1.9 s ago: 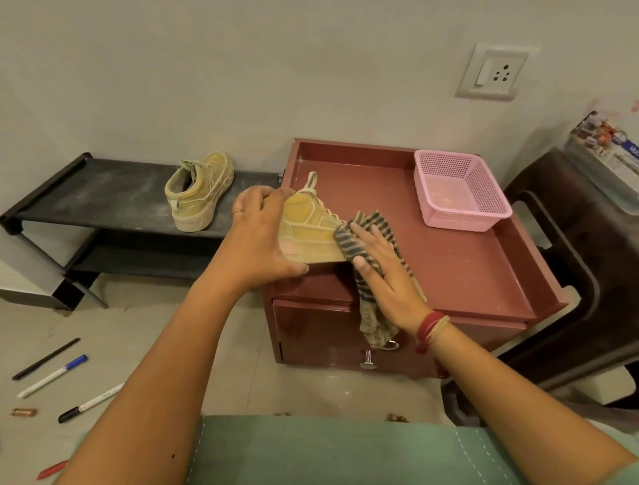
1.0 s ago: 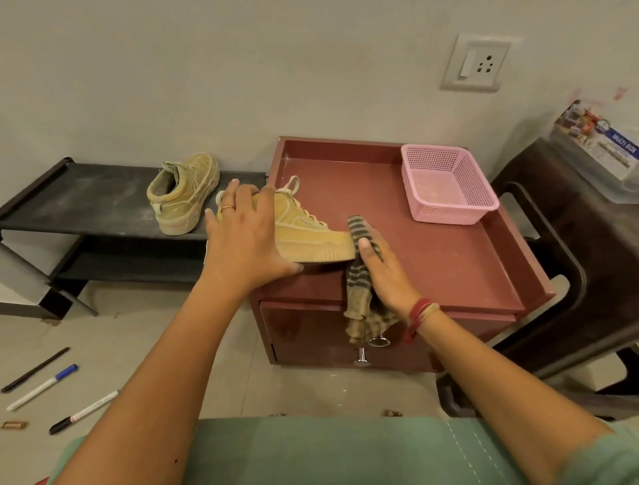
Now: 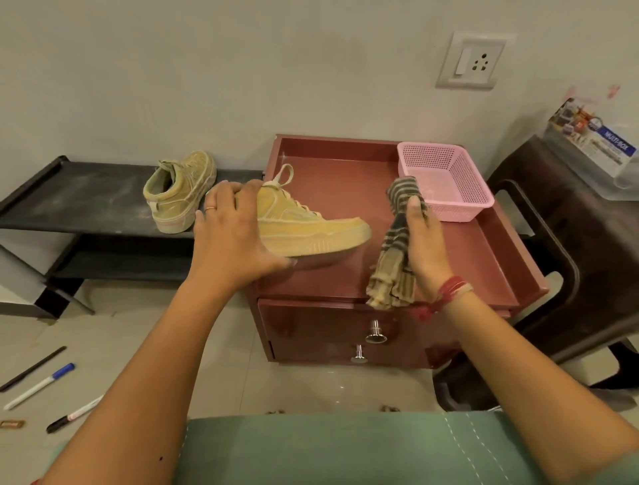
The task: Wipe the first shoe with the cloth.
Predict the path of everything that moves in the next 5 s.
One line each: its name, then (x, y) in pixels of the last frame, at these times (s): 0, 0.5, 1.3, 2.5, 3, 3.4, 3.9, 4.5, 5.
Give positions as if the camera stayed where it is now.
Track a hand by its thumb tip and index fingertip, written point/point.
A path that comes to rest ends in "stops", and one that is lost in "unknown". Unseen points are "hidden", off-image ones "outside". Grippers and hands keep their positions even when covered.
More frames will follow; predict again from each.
yellow high-top sneaker: (295, 226) (292, 230) (288, 229) (303, 238) (253, 240) (255, 226) (298, 227) (270, 232) (299, 238)
striped checked cloth: (397, 245) (358, 256) (349, 253) (375, 267) (311, 219) (309, 232) (377, 250) (330, 236) (364, 257)
left hand: (294, 264)/(259, 186) (298, 264)/(265, 188) (297, 259)/(275, 192) (268, 279)/(275, 182) (279, 256)/(271, 185) (278, 268)/(269, 194) (282, 263)/(264, 186) (279, 274)/(267, 192) (275, 277)/(284, 192)
right hand: (407, 196)/(392, 197) (338, 250)/(329, 223) (314, 266)/(307, 227) (388, 214)/(373, 220) (259, 234)/(250, 204) (287, 265)/(263, 240) (367, 214)/(362, 212) (290, 241)/(285, 204) (363, 208)/(351, 225)

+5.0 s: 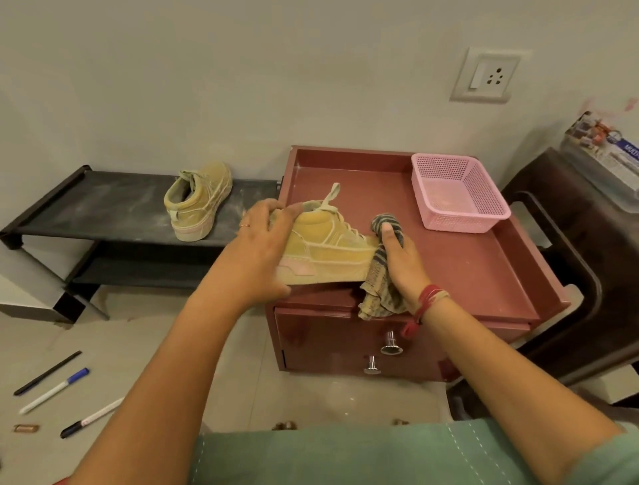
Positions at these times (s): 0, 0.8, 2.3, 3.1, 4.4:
yellow high-top sneaker: (319, 248) (332, 238) (322, 243) (323, 245) (331, 245)
striped checked cloth: (381, 268) (385, 264) (382, 243) (375, 254) (408, 258)
left hand: (295, 286)/(306, 204) (316, 273)/(311, 200) (316, 279)/(309, 202) (317, 278)/(308, 204) (287, 281)/(306, 199)
right hand: (381, 219)/(368, 236) (389, 225)/(380, 227) (361, 251)/(357, 216) (378, 261)/(378, 225) (414, 235)/(407, 230)

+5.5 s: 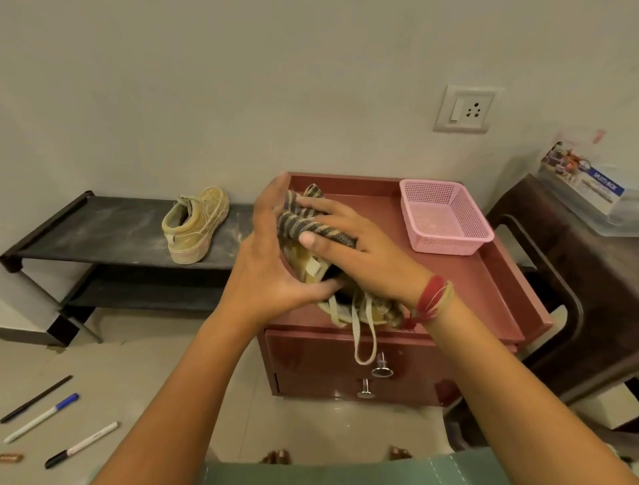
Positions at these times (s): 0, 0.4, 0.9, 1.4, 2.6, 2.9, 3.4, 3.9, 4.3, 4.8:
yellow high-top sneaker: (316, 268) (325, 266) (308, 270) (303, 273) (336, 268) (320, 260) (309, 254) (308, 251) (306, 244) (304, 262)
striped checked cloth: (324, 232) (388, 291) (364, 276) (376, 302) (415, 264) (387, 263) (387, 259) (384, 251) (415, 247) (398, 296)
left hand: (338, 279)/(287, 175) (329, 290)/(304, 206) (302, 283)/(287, 227) (284, 241)/(268, 242) (320, 289)/(315, 222) (301, 291)/(300, 216) (286, 290)/(285, 213) (291, 290)/(283, 212) (273, 271)/(273, 205) (258, 294)/(288, 223)
right hand: (299, 234)/(286, 221) (370, 260)/(359, 267) (354, 261)/(346, 251) (354, 274)/(353, 258) (415, 241)/(410, 224) (371, 279)/(363, 251) (364, 283)/(354, 245) (368, 274)/(349, 239) (408, 228)/(409, 220) (348, 304)/(353, 274)

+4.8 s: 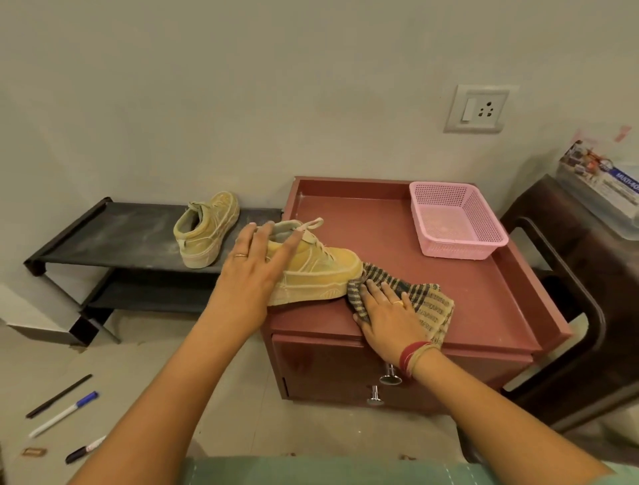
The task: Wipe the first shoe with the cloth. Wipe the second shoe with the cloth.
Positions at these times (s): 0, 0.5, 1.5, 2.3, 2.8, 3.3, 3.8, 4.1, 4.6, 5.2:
yellow high-top sneaker: (310, 268) (236, 195) (245, 228) stops
yellow high-top sneaker: (207, 229) (207, 229) (207, 229) (195, 158) (321, 260) (294, 278) (301, 271) (304, 281) (305, 281) (307, 259)
striped checked cloth: (407, 302) (389, 302) (389, 302) (389, 274) (394, 222) (301, 251) (324, 247) (314, 251) (314, 250) (350, 261)
left hand: (264, 300)/(294, 229) (245, 241)/(201, 195) (213, 281)/(198, 221) (196, 227)/(159, 118) (315, 308)/(296, 211) (298, 295)/(281, 228) (315, 300)/(279, 212) (318, 297)/(276, 202) (319, 294)/(277, 196) (315, 304)/(277, 206)
right hand: (355, 310)/(361, 279) (336, 316)/(333, 286) (335, 312)/(330, 281) (392, 265)/(387, 253) (398, 211)/(402, 183) (287, 288)/(268, 261) (309, 259)/(299, 235) (298, 269)/(284, 253) (298, 265)/(291, 260) (328, 244)/(321, 226)

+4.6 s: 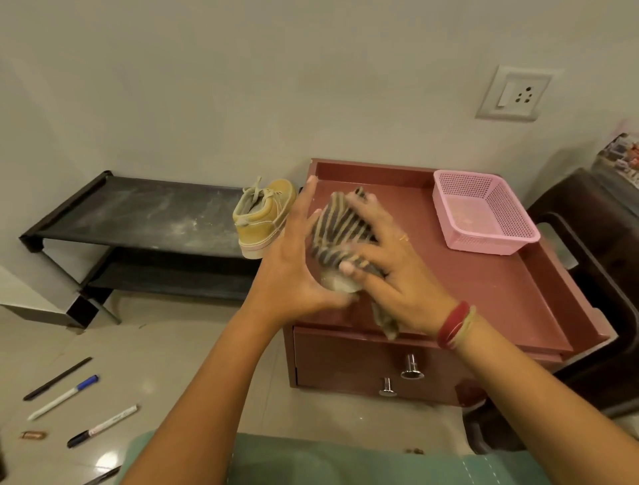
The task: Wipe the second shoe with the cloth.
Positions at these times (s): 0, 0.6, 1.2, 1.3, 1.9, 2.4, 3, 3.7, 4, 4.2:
yellow high-top sneaker: (341, 274) (344, 250) (332, 261) (335, 254) (327, 256) (316, 252) (325, 250) (324, 253) (338, 255) (325, 261)
striped checked cloth: (349, 240) (384, 252) (359, 247) (374, 256) (391, 271) (376, 255) (395, 269) (381, 262) (403, 267) (368, 244)
left hand: (358, 288)/(317, 180) (353, 300)/(315, 190) (344, 303)/(319, 202) (343, 304)/(325, 217) (311, 306)/(307, 223) (322, 294)/(304, 219) (319, 294)/(306, 221) (316, 295)/(312, 220) (315, 303)/(322, 227) (317, 304)/(322, 229)
right hand: (342, 258)/(328, 251) (370, 236)/(358, 214) (346, 251)/(332, 225) (359, 232)/(350, 215) (378, 229)/(369, 232) (344, 254)/(339, 227) (373, 252)/(370, 233) (363, 263)/(354, 239) (394, 217)/(383, 220) (347, 244)/(339, 222)

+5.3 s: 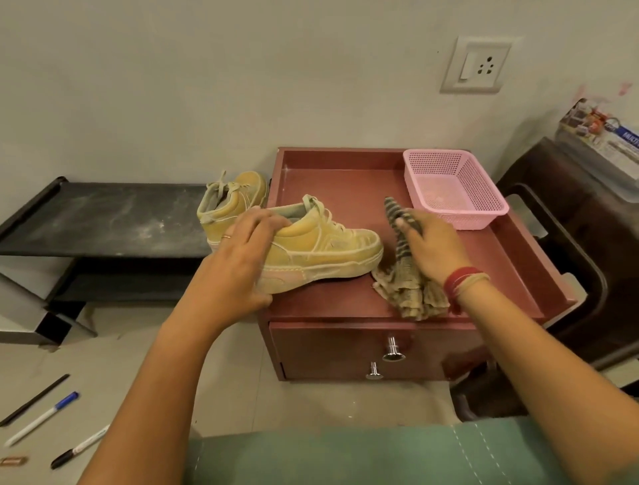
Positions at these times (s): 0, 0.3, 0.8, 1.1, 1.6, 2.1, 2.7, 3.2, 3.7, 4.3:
striped checked cloth: (407, 268) (384, 277) (379, 271) (373, 273) (394, 260) (379, 269) (389, 271) (368, 260) (377, 267) (377, 285)
left hand: (270, 294)/(290, 227) (268, 288)/(291, 225) (266, 288)/(290, 224) (266, 288)/(293, 229) (309, 281)/(266, 192) (296, 243)/(272, 245) (283, 227)/(262, 206) (276, 230)/(254, 211) (275, 224)/(255, 211) (273, 227)/(247, 208)
right hand: (398, 217)/(393, 213) (367, 244)/(361, 229) (351, 239)/(351, 221) (354, 239)/(357, 219) (393, 213)/(390, 206) (354, 236)/(348, 237) (371, 226)/(364, 222) (365, 246)/(363, 243) (364, 253)/(353, 232) (387, 261)/(365, 225)

